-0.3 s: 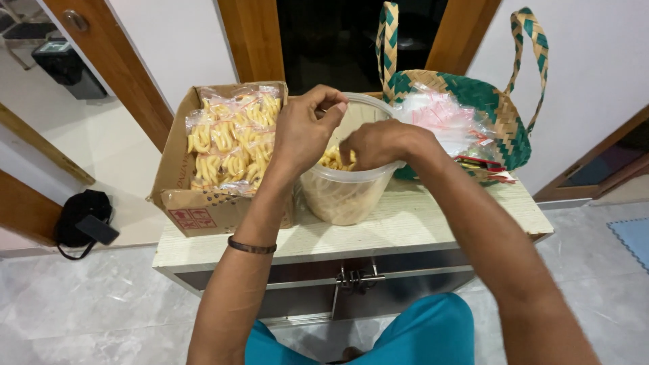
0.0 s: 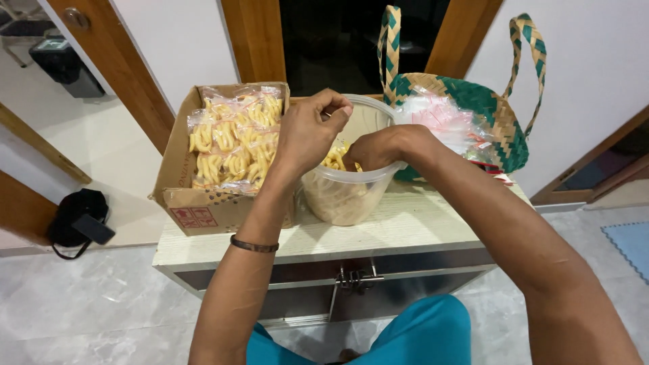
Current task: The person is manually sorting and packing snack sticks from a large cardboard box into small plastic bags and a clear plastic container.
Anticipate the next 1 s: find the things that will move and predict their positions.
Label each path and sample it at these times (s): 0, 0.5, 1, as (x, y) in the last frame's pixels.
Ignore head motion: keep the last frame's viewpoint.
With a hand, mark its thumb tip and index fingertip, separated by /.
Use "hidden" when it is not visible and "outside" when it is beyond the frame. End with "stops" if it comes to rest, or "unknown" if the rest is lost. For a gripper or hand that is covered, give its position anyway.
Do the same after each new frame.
left hand: (346, 114)/(352, 110) (347, 115)/(353, 111) (345, 126)/(358, 95)
right hand: (369, 178)/(364, 177) (366, 188)/(352, 178) (370, 106)/(358, 101)

